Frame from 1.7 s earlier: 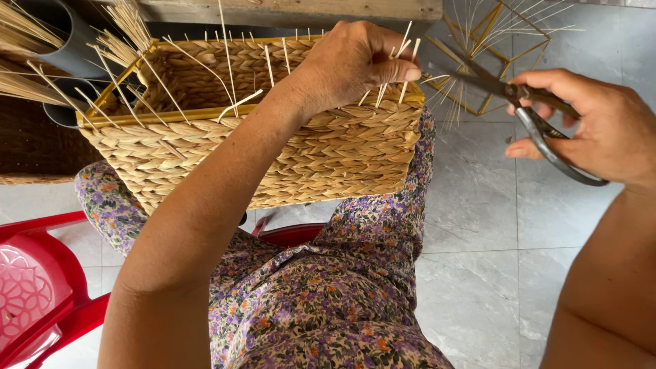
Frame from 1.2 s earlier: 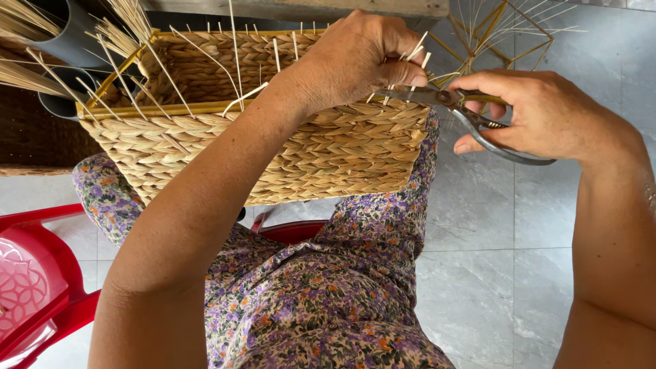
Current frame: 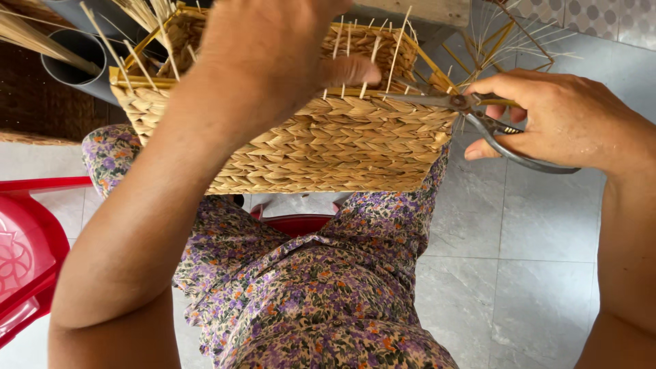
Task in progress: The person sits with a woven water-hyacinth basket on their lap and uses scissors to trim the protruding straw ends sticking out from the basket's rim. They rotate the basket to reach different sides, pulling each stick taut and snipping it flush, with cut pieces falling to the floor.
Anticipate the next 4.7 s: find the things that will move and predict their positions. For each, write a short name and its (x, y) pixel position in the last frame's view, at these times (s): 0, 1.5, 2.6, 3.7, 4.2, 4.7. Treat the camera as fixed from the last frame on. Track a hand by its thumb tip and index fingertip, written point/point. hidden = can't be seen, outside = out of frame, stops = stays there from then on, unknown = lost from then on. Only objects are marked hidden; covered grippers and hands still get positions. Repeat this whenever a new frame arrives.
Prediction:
woven basket with yellow rim: (287, 113) (287, 113) (276, 114) (185, 136) stops
metal scissors: (463, 104) (424, 103) (401, 103) (348, 83) (358, 73) (365, 66)
left hand: (371, 82)/(344, 7) (363, 49)/(335, 16) (286, 92)/(252, 28) (285, 37)/(286, 12) (275, 114)/(267, 76) (275, 200)/(281, 167)
right hand: (472, 161)/(475, 95) (434, 157)/(432, 93) (409, 159)/(402, 93) (357, 125)/(357, 75) unknown

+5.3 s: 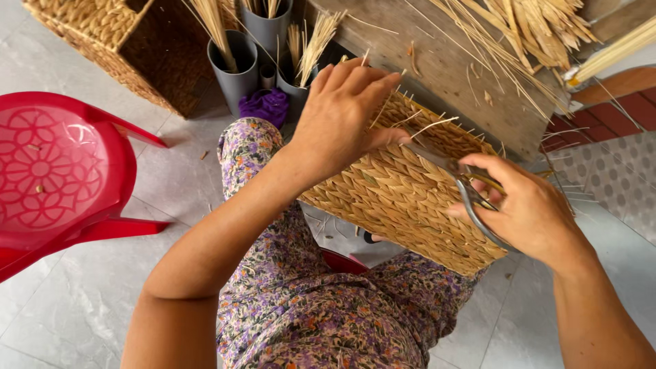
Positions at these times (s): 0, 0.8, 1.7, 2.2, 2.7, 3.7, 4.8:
woven basket with yellow rim: (415, 179) (410, 179) (401, 177) (396, 178) (391, 172) (401, 166) (411, 166)
metal scissors: (456, 169) (455, 153) (415, 141) (393, 125) (401, 127) (450, 181) (413, 159)
left hand: (407, 142)/(398, 74) (404, 67)/(395, 25) (393, 93)/(384, 82) (376, 85)/(369, 73) (339, 28)/(326, 23) (379, 170)/(353, 152) (364, 157)/(347, 144)
right hand: (447, 213)/(466, 165) (451, 194)/(458, 153) (416, 175)/(423, 133) (397, 169)/(405, 125) (410, 163)/(419, 117) (465, 207)/(462, 167) (435, 190)/(411, 145)

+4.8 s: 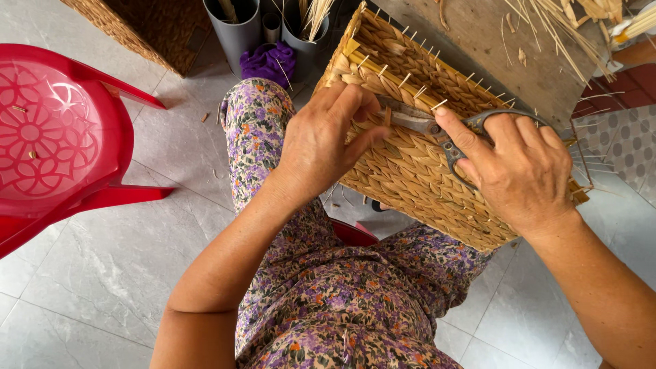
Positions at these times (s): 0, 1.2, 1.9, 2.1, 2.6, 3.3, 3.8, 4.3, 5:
woven basket with yellow rim: (436, 138) (441, 126) (443, 126) (446, 132) (448, 136) (451, 129) (448, 130) (434, 136) (441, 138)
metal scissors: (439, 129) (379, 158) (373, 137) (369, 155) (355, 134) (411, 169) (399, 163) (468, 209) (469, 193)
left hand: (384, 128)/(366, 113) (370, 72)/(360, 59) (371, 78)/(358, 64) (368, 81)/(368, 65) (371, 91)/(369, 69) (449, 119)/(437, 107) (450, 119)/(455, 108) (506, 151)/(504, 128) (500, 159)/(466, 141)
right hand: (459, 165)/(439, 114) (389, 177)/(396, 133) (385, 174)/(391, 117) (379, 187)/(385, 132) (367, 173)/(373, 118) (419, 198)/(431, 149) (408, 196)/(420, 146) (455, 222)/(495, 195) (467, 222)/(496, 181)

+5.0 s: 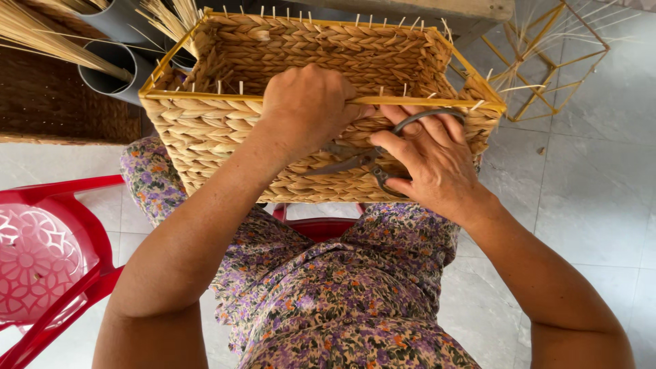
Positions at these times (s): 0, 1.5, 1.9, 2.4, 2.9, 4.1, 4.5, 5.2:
woven basket with yellow rim: (323, 113) (319, 121) (320, 121) (324, 131) (321, 133) (317, 144) stops
metal scissors: (367, 159) (468, 179) (473, 185) (432, 182) (410, 168) (471, 205) (452, 211) (470, 206)
left hand: (373, 113)/(338, 108) (362, 102)/(362, 98) (359, 89)/(358, 68) (347, 148)/(340, 142) (330, 148)/(329, 144) (358, 220)/(359, 207) (390, 192)/(395, 184) (397, 218)/(396, 221)
right hand: (387, 185)/(378, 139) (434, 202)/(482, 159) (439, 209)/(475, 176) (425, 205)/(442, 174) (428, 193)/(415, 162) (457, 223)/(481, 195) (451, 228)/(460, 202) (462, 221)/(474, 194)

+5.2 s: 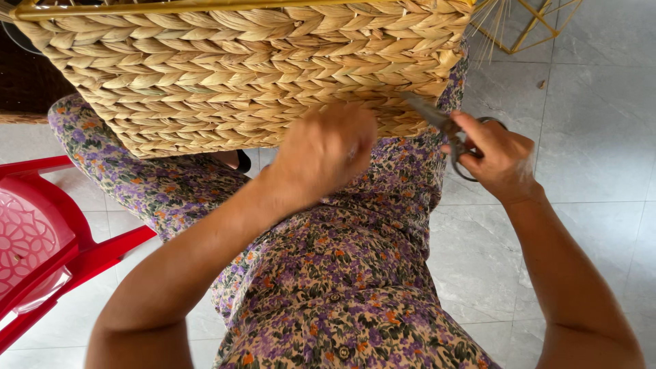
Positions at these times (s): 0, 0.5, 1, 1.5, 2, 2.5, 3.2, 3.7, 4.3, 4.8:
woven basket with yellow rim: (256, 62) (257, 60) (259, 61) (261, 63) (288, 50) (268, 53) (251, 52) (251, 49) (217, 56) (252, 46)
metal scissors: (451, 128) (448, 140) (412, 143) (408, 142) (431, 135) (364, 114) (296, 101) (324, 124) (267, 130) (447, 111)
left hand: (360, 143)/(358, 146) (379, 118)/(380, 107) (362, 124)/(354, 118) (358, 119)/(353, 112) (354, 191)/(357, 181) (253, 99)/(236, 94) (222, 99)/(206, 100) (235, 191)/(231, 178) (137, 135)/(40, 114) (139, 108)/(71, 75)
right hand: (443, 149)/(454, 112) (441, 158)/(456, 126) (426, 161)/(411, 127) (428, 161)/(407, 128) (418, 158)/(434, 119) (382, 141)/(366, 101) (335, 130)/(286, 92) (343, 147)/(309, 112) (297, 153)/(258, 115) (417, 125)/(451, 93)

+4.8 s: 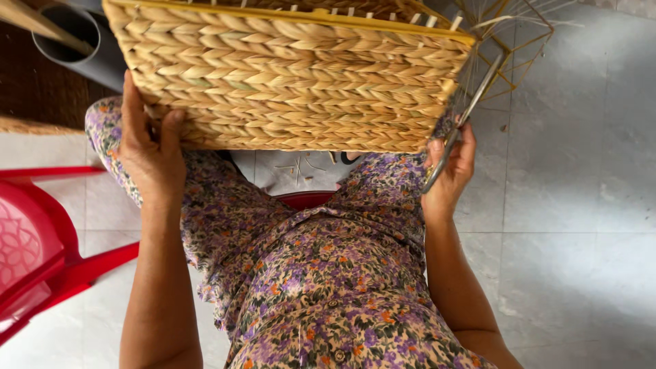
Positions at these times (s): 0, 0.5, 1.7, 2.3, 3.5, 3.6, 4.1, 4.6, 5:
woven basket with yellow rim: (292, 62) (310, 59) (309, 62) (309, 55) (356, 84) (352, 80) (354, 99) (333, 109) (331, 99)
metal scissors: (456, 125) (452, 138) (464, 140) (445, 147) (450, 201) (459, 201) (490, 185) (388, 159) (375, 157)
left hand: (181, 107)/(128, 70) (426, 97)/(432, 83) (464, 98)/(473, 83) (502, 24)/(470, 18) (221, 110)/(239, 103) (222, 139)/(230, 102) (301, 177)/(288, 160) (312, 155)/(281, 140) (294, 132)/(265, 124)
right hand: (431, 137)/(459, 111) (434, 141)/(463, 115) (467, 161)/(479, 130) (437, 142)/(436, 127) (421, 196)/(414, 188) (440, 191)/(431, 180) (480, 227)/(502, 162) (412, 214)/(388, 137) (405, 204)/(377, 142)

